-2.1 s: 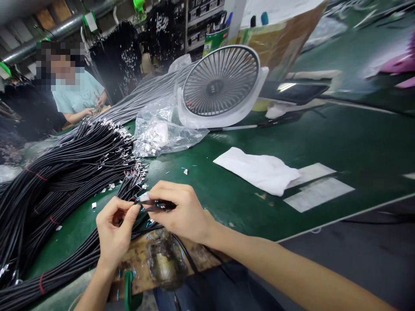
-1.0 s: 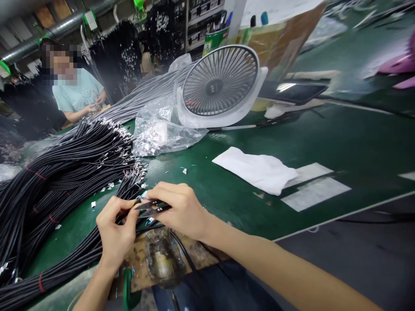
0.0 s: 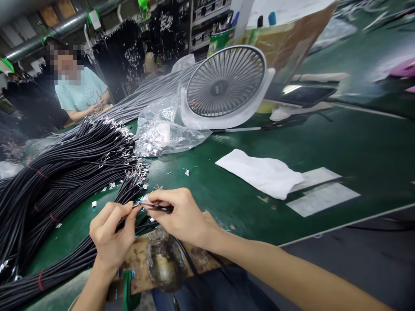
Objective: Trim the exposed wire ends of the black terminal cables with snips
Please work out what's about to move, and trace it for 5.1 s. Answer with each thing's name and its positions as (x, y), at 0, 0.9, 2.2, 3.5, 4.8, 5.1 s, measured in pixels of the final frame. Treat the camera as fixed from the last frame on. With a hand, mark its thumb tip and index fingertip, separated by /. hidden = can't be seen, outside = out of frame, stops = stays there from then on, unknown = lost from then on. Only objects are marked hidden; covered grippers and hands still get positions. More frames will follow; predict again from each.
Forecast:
black thread snips: (160, 206) (151, 224) (163, 205) (164, 204) (164, 194) (164, 198)
left hand: (133, 208)/(135, 213) (136, 209)/(139, 208) (128, 206)/(129, 215) (131, 203)/(135, 222) (145, 210)/(143, 215) (139, 205)/(140, 211)
right hand: (145, 208)/(148, 217) (152, 209)/(151, 217) (143, 201)/(135, 202) (144, 199)/(137, 198) (153, 198)/(157, 207) (151, 202)/(156, 212)

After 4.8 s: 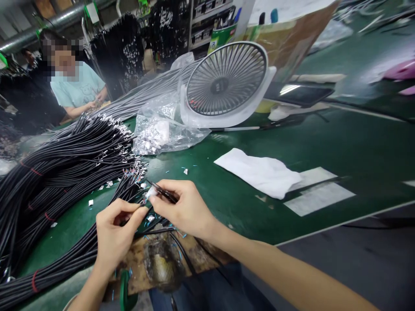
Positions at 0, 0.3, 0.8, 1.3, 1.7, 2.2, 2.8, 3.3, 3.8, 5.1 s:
black thread snips: (163, 193) (163, 197) (160, 202) (148, 213) (163, 197) (165, 199) (159, 213) (163, 206) (170, 194) (164, 182)
left hand: (143, 209)/(141, 214) (138, 204)/(138, 210) (140, 209)/(138, 212) (146, 213)/(142, 218) (145, 219)/(136, 225) (141, 213)/(133, 220) (146, 212)/(141, 222) (148, 215)/(140, 228) (140, 210)/(135, 219) (140, 214)/(141, 216)
right hand: (152, 197)/(156, 206) (150, 201)/(155, 211) (141, 198)/(147, 207) (153, 204)/(155, 213) (148, 194)/(167, 206) (144, 197)/(152, 206) (156, 202)/(160, 214) (164, 189)/(170, 200) (154, 192)/(150, 196) (153, 198)/(158, 205)

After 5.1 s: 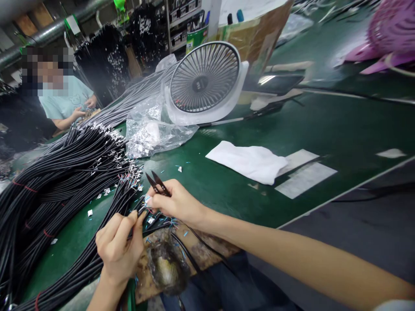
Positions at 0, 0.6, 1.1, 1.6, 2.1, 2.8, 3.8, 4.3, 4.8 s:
black thread snips: (158, 185) (162, 190) (162, 199) (162, 201) (155, 188) (166, 200) (152, 184) (153, 178) (157, 173)
black cable with metal terminal: (135, 214) (133, 215) (134, 214) (134, 215) (136, 217) (135, 210) (126, 206) hidden hidden
left hand: (139, 220)/(140, 222) (135, 218)/(138, 218) (135, 217)/(140, 217) (133, 216)/(139, 221) (138, 218)/(139, 224) (139, 210)/(138, 219) (125, 204)/(122, 207) (139, 207)/(142, 209) (134, 191)/(131, 179)
right hand: (149, 202)/(155, 209) (149, 198)/(160, 206) (151, 201)/(149, 209) (152, 203)/(149, 210) (147, 209)/(154, 212) (152, 203)/(139, 199) (151, 190)/(147, 190) (154, 180)/(155, 183) (144, 176)/(153, 183)

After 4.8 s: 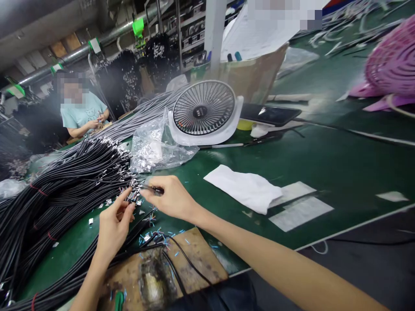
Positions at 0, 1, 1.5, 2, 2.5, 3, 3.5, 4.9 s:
black thread snips: (154, 189) (143, 232) (143, 202) (151, 197) (152, 209) (153, 208) (154, 219) (152, 209)
black cable with metal terminal: (126, 203) (129, 215) (124, 208) (128, 210) (124, 211) (124, 210) (130, 219) (135, 215)
left hand: (133, 203)/(132, 191) (134, 216)/(131, 198) (129, 213)/(127, 203) (132, 217)/(130, 211) (127, 217)/(124, 212) (125, 215)/(126, 211) (130, 218)/(135, 234) (137, 219)/(143, 223)
right hand: (143, 191)/(151, 198) (147, 210)/(142, 216) (131, 205)/(141, 197) (132, 200)/(134, 195) (133, 207)/(128, 208) (134, 206)/(131, 206) (142, 211)/(135, 216) (144, 210)/(144, 215)

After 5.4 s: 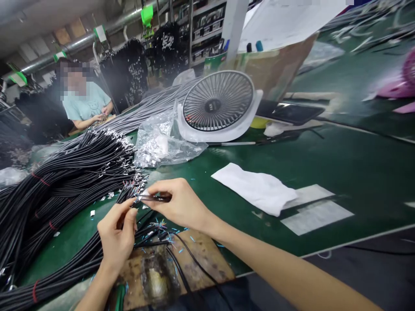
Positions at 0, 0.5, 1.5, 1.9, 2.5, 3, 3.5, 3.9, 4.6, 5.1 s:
black thread snips: (156, 198) (158, 198) (158, 208) (160, 202) (154, 205) (157, 210) (158, 208) (160, 207) (159, 201) (163, 195)
black cable with metal terminal: (133, 206) (135, 207) (134, 206) (134, 210) (121, 215) (123, 215) (125, 211) (125, 212) (135, 211) (140, 217)
left hand: (134, 210)/(134, 201) (130, 208)/(137, 210) (134, 210)/(133, 199) (130, 212)/(135, 206) (123, 218)/(124, 216) (126, 219)/(128, 216) (126, 217)/(125, 214) (124, 209)/(131, 218) (139, 215)/(139, 218) (143, 216)/(139, 224)
right hand: (144, 200)/(142, 202) (150, 200)/(143, 197) (148, 205)/(147, 210) (145, 206)/(145, 213) (139, 205)/(130, 203) (138, 209)/(129, 211) (139, 203)/(133, 207) (141, 201)/(138, 213) (138, 206)/(149, 214) (157, 178)/(162, 186)

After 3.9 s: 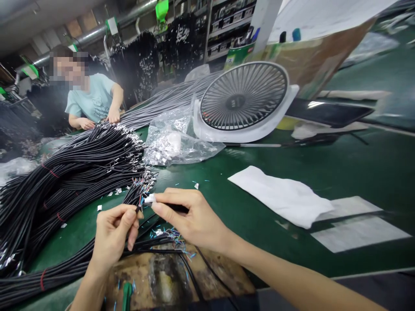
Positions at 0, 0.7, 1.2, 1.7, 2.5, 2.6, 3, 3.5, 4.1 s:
black thread snips: (175, 207) (174, 201) (179, 196) (173, 196) (168, 202) (171, 204) (175, 207) stops
black cable with metal terminal: (136, 210) (147, 209) (151, 216) (147, 210) (135, 209) (136, 210) (138, 210) stops
left hand: (136, 207)/(142, 217) (150, 214)/(150, 217) (155, 216)/(150, 223) (148, 211)/(147, 220) (138, 213)/(137, 215) (137, 211)/(139, 217) (139, 216)/(137, 220) (140, 217)/(141, 218) (141, 217)/(143, 213)
right hand: (154, 200)/(150, 212) (151, 205)/(163, 214) (174, 176)/(179, 185) (152, 197)/(153, 202) (151, 201)/(143, 196) (151, 201)/(142, 200) (152, 201)/(146, 208) (153, 202)/(149, 212) (153, 201)/(147, 205)

